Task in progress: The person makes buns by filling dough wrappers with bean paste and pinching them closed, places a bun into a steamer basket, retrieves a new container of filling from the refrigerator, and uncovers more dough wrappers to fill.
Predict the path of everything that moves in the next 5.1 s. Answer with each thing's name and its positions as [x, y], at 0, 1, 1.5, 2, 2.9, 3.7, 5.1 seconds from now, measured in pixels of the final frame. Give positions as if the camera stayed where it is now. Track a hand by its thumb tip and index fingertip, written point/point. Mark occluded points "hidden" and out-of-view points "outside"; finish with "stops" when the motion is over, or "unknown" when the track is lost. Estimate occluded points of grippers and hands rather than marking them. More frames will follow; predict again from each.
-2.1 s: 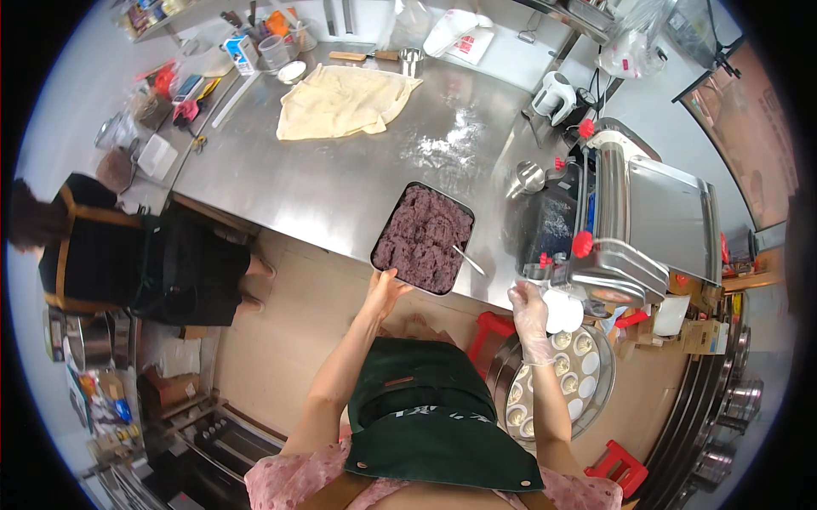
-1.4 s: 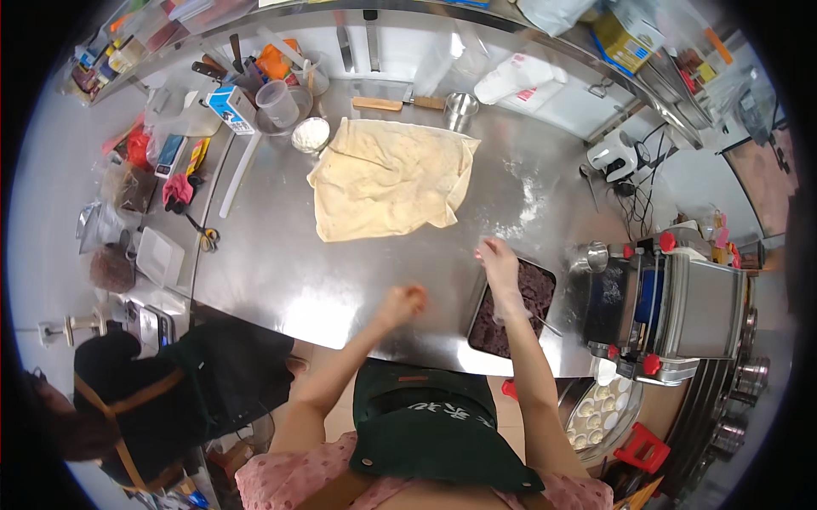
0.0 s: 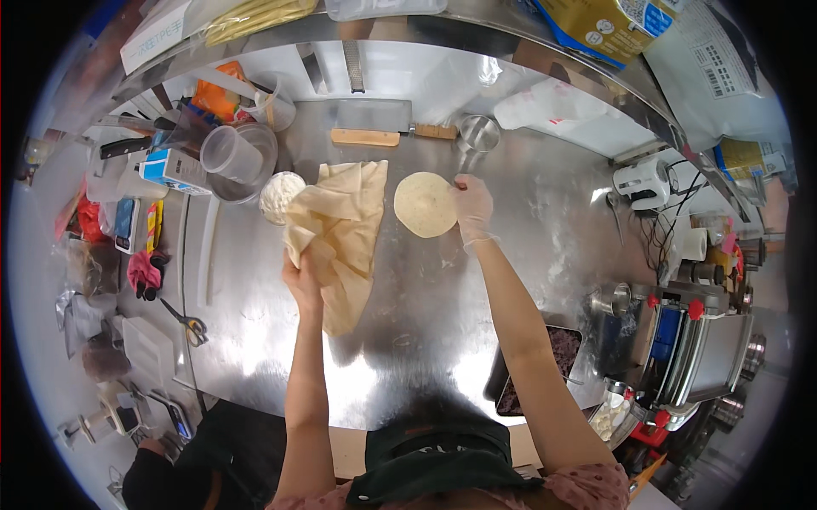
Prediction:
cream cloth: [342, 236] [352, 336] [335, 318] [335, 318] [335, 318] [335, 318] [351, 273]
round dough wrapper: [425, 204] [426, 207] [433, 203] [427, 209] [442, 223] [458, 340] [352, 388]
left hand: [303, 248]/[308, 243] [314, 416]/[308, 412] [372, 248]/[368, 233] [408, 184]/[410, 173] [427, 238]/[431, 226] [435, 321]/[456, 292] [330, 375]/[336, 350]
right hand: [452, 186]/[457, 180] [435, 180]/[438, 176] [438, 173]/[442, 171] [431, 184]/[430, 179] [456, 226]/[443, 218] [476, 354]/[479, 338] [363, 323]/[364, 293]

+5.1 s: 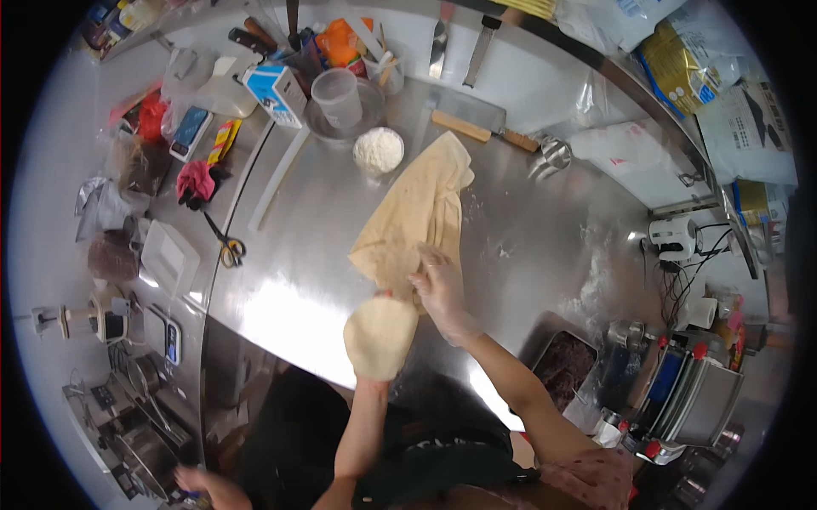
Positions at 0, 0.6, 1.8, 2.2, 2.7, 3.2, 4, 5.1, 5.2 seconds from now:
cream cloth: [419, 223] [439, 231] stops
round dough wrapper: [380, 337] [501, 357] [543, 365] [545, 368] [544, 370] [540, 363] [495, 352] [558, 378] [560, 379]
metal spoon: [574, 383] [574, 383] [569, 400] [576, 404] [569, 405] [588, 399] [561, 381] [587, 415] [590, 416]
left hand: [363, 317]/[376, 295] [487, 332]/[513, 312] [547, 348]/[556, 344] [555, 380]/[573, 356] [554, 363]/[565, 356] [556, 369]/[567, 356] [507, 347]/[513, 333] [570, 377]/[576, 369] [571, 377]/[577, 370]
right hand: [408, 278]/[419, 249] [531, 368]/[541, 358] [555, 416]/[564, 397] [546, 424]/[564, 405] [541, 423]/[554, 404] [556, 417]/[567, 398] [551, 386]/[556, 371] [554, 414]/[561, 397] [555, 415]/[563, 398]

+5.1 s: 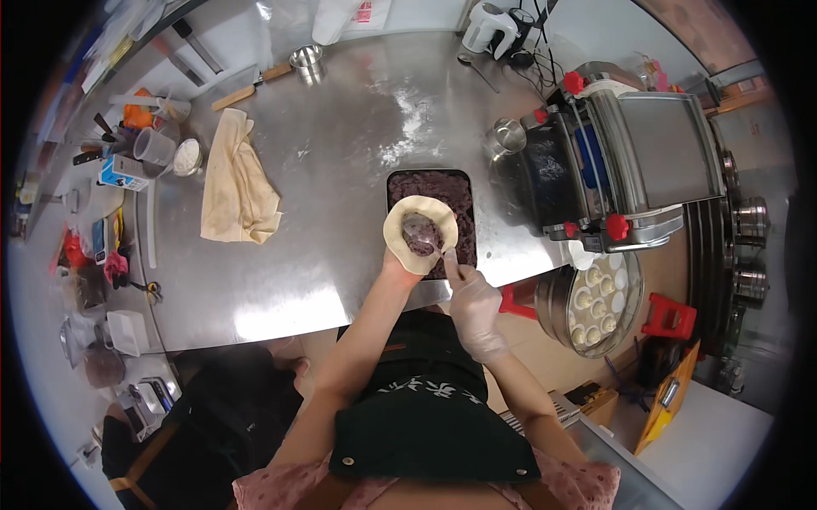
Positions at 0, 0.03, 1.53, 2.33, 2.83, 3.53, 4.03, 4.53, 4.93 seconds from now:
round dough wrapper: [420, 233] [421, 232] [403, 208] [399, 236] [394, 244] [390, 261] [392, 268] [395, 272] [401, 272]
metal spoon: [437, 247] [439, 246] [466, 249] [458, 246] stops
left hand: [434, 224]/[435, 212] [433, 223]/[436, 213] [432, 218]/[421, 183] [380, 213]/[412, 195] [374, 219]/[407, 197] [366, 231]/[391, 210] [377, 241]/[393, 214] [391, 250]/[405, 221] [365, 237]/[418, 222]
right hand: [466, 278]/[455, 253] [467, 278]/[456, 253] [485, 292]/[476, 263] [423, 282]/[440, 261] [431, 274]/[434, 264] [429, 279]/[440, 268] [431, 287]/[436, 271] [436, 291]/[435, 270] [443, 282]/[439, 261]

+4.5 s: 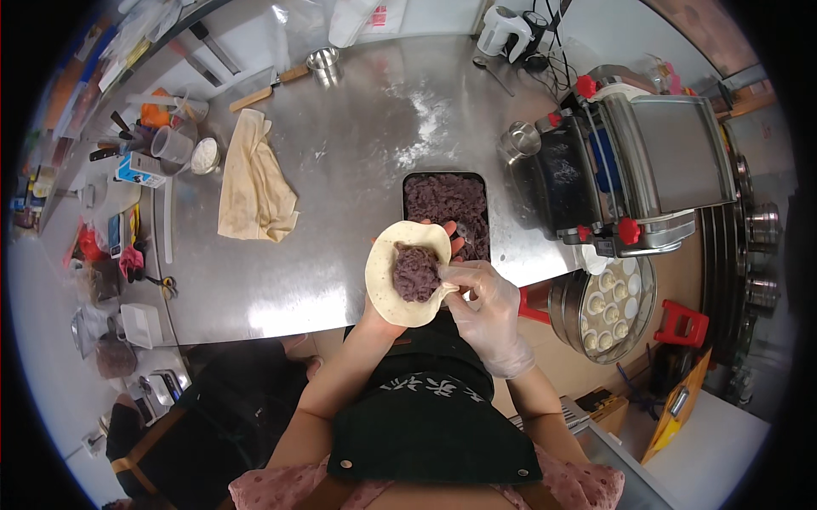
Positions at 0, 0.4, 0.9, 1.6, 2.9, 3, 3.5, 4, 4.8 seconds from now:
round dough wrapper: [410, 272] [415, 272] [420, 273] [424, 275] [426, 278] [424, 271] [418, 270] [425, 278] [428, 278]
left hand: [406, 249]/[420, 222] [381, 237]/[433, 224] [432, 280]/[431, 253] [439, 277]/[444, 249] [425, 283]/[434, 244] [416, 262]/[428, 242] [428, 272]/[431, 239] [432, 280]/[440, 252] [436, 277]/[437, 248]

